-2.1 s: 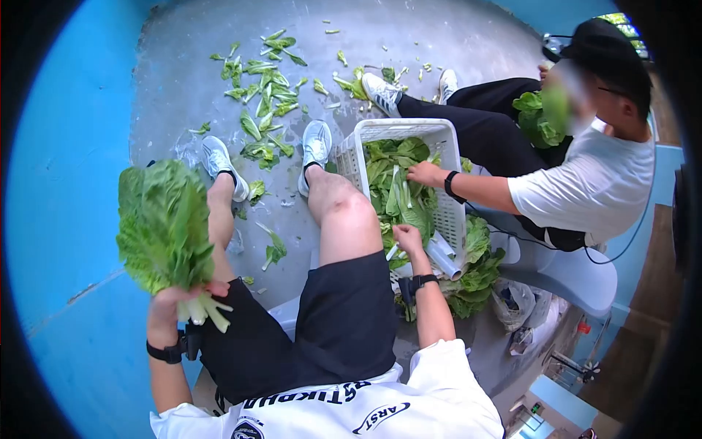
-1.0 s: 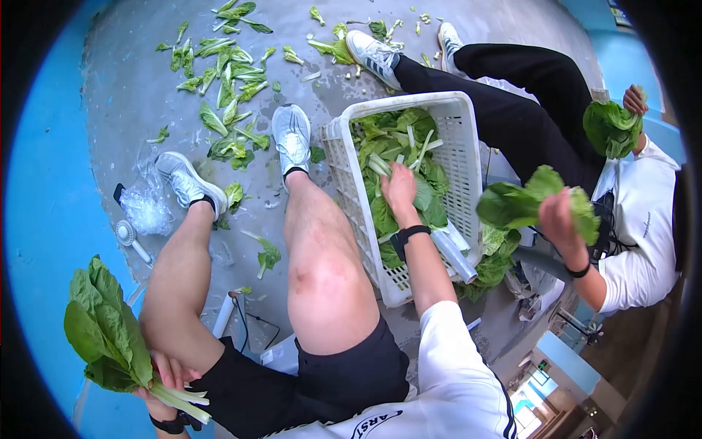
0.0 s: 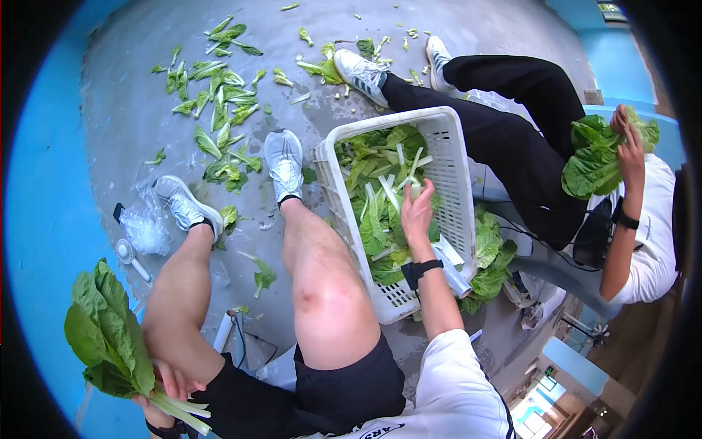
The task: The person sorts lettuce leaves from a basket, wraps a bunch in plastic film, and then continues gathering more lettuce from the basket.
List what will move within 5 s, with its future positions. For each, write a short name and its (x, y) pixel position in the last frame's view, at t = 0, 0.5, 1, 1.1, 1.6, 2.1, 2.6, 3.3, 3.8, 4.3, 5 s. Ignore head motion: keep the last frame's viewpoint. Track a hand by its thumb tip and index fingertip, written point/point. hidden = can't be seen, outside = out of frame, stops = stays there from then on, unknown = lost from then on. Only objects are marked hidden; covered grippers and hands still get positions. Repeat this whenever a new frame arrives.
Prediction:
bunch of lettuce leaves: (114, 340) (111, 338) (111, 336) (111, 336) (111, 338) (111, 339) (128, 341) (133, 388) (272, 336) (331, 358) (303, 402)
long-stemmed lettuce leaves: (397, 214) (391, 210) (388, 206) (386, 210) (383, 218) (372, 221) (420, 243) (422, 232) (508, 254) (457, 368) (439, 262)
left hand: (142, 400)/(155, 393) (137, 399)/(149, 393) (135, 397)/(148, 393) (136, 397)/(149, 394) (135, 400)/(150, 397) (132, 400)/(150, 399) (148, 383)/(162, 372) (162, 399)/(177, 395) (388, 353)/(383, 320) (443, 381)/(447, 345) (432, 416)/(435, 369)
right hand: (408, 187)/(426, 180) (391, 184)/(406, 185) (390, 188)/(397, 190) (387, 194)/(392, 195) (388, 202)/(388, 200) (357, 202)/(359, 200) (445, 224)/(453, 225) (462, 250)/(462, 247) (518, 313)/(516, 300) (406, 384)/(417, 411) (474, 292)/(461, 278)

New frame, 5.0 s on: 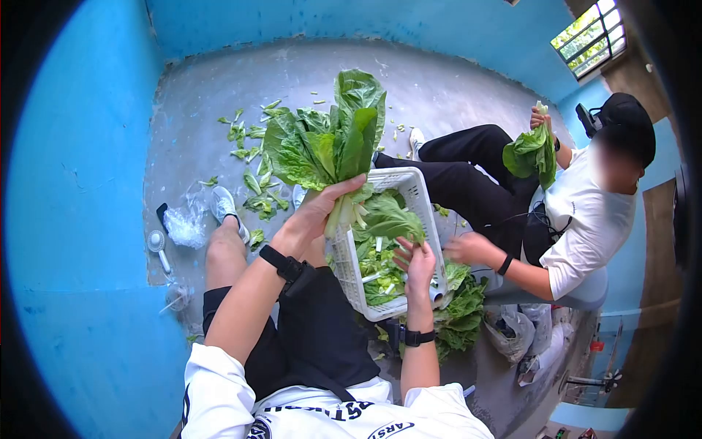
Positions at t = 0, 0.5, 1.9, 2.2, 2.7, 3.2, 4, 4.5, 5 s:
bunch of lettuce leaves: (327, 151) (329, 158) (319, 157) (319, 160) (213, 136) (203, 137) (202, 133) (182, 153) (220, 166)
long-stemmed lettuce leaves: (393, 219) (407, 216) (344, 139) hidden hidden hidden hidden hidden hidden
broad lettuce leaf: hidden hidden hidden hidden hidden hidden (391, 202) (399, 205) (324, 125)
left hand: (364, 176)/(368, 180) (361, 187)/(358, 177) (354, 178)/(363, 182) (351, 189)/(362, 196) (229, 153)/(238, 149) (205, 160)/(214, 156) (194, 151)/(203, 145) (191, 168)/(201, 162) (263, 196)/(272, 193)
right hand: (418, 239)/(410, 235) (386, 220)/(384, 224) (352, 210)/(359, 197) (356, 218)/(358, 203) (364, 263)/(370, 260) (377, 230)/(388, 232) (386, 208)/(389, 215) (402, 215)/(398, 210) (305, 199)/(312, 182)

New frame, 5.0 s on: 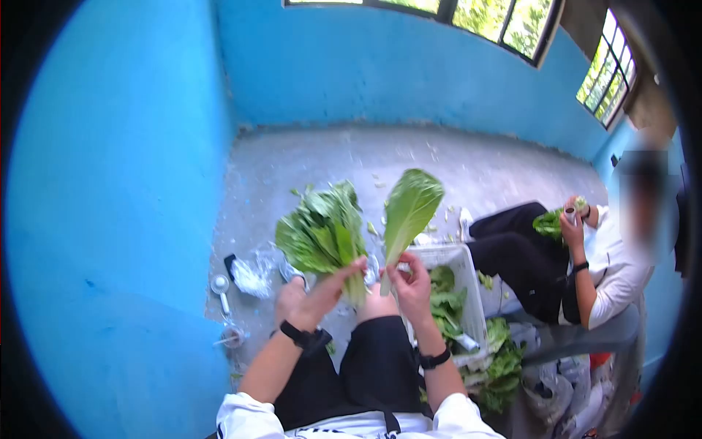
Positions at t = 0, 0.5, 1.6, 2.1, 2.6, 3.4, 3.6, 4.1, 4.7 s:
bunch of lettuce leaves: (325, 236) (317, 233) (313, 269) (301, 269) (304, 268) stops
broad lettuce leaf: (408, 214) (345, 217) (329, 259) (312, 263) (312, 263) (316, 262) (315, 262) (318, 260) (323, 261)
small lettuce leaf: hidden hidden hidden hidden hidden hidden hidden (422, 297) (407, 255)
left hand: (359, 263)/(364, 261) (347, 267)/(353, 262) (336, 292)/(337, 297) (322, 286)/(326, 295) (322, 283)/(326, 291) (327, 284)/(328, 292) (327, 283)/(329, 291) (326, 285)/(330, 291) (330, 282)/(335, 284)
right hand: (392, 268)/(397, 256) (355, 283)/(357, 275) (416, 299)/(421, 299) (419, 306)/(426, 302) (416, 305)/(421, 308) (413, 291)/(421, 287) (415, 298)/(417, 300) (425, 294)/(430, 298) (409, 272)/(408, 264)

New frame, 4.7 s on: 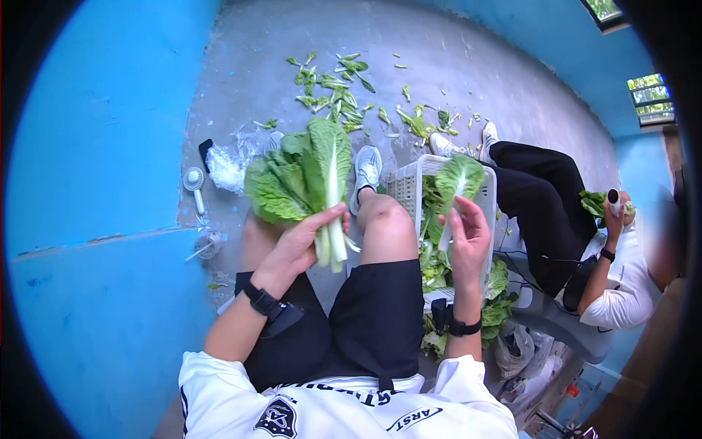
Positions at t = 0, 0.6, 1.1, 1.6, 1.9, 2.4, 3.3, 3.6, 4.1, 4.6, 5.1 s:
bunch of lettuce leaves: (305, 184) (330, 187) (390, 234) (422, 182) (404, 168) (483, 139) (493, 164) (494, 160) (486, 156) (460, 221) (486, 230)
small lettuce leaf: (457, 187) (379, 166) hidden hidden hidden hidden hidden hidden hidden hidden hidden
piece of clear plastic film: (247, 143) (247, 143) (247, 143) (247, 143) (247, 143) (247, 143) (243, 146) (235, 139) (218, 150) (358, 219) (386, 230)
left hand: (339, 207)/(345, 208) (364, 242)/(378, 226) (390, 306)/(399, 288) (378, 266)/(399, 219) (385, 253)/(388, 227) (358, 204)/(350, 157) (256, 168)/(251, 161) (244, 154)/(237, 149) (205, 143)/(199, 140) (379, 251)/(381, 220) (376, 251)/(372, 249)
right hand: (455, 212)/(455, 199) (372, 249)/(393, 239) (375, 284)/(373, 272) (372, 228)/(379, 193) (364, 231)/(369, 195) (429, 168)/(439, 146) (466, 183)/(472, 182) (464, 181)/(467, 183) (441, 189)/(454, 174) (413, 275)/(423, 237) (435, 264)/(442, 237)

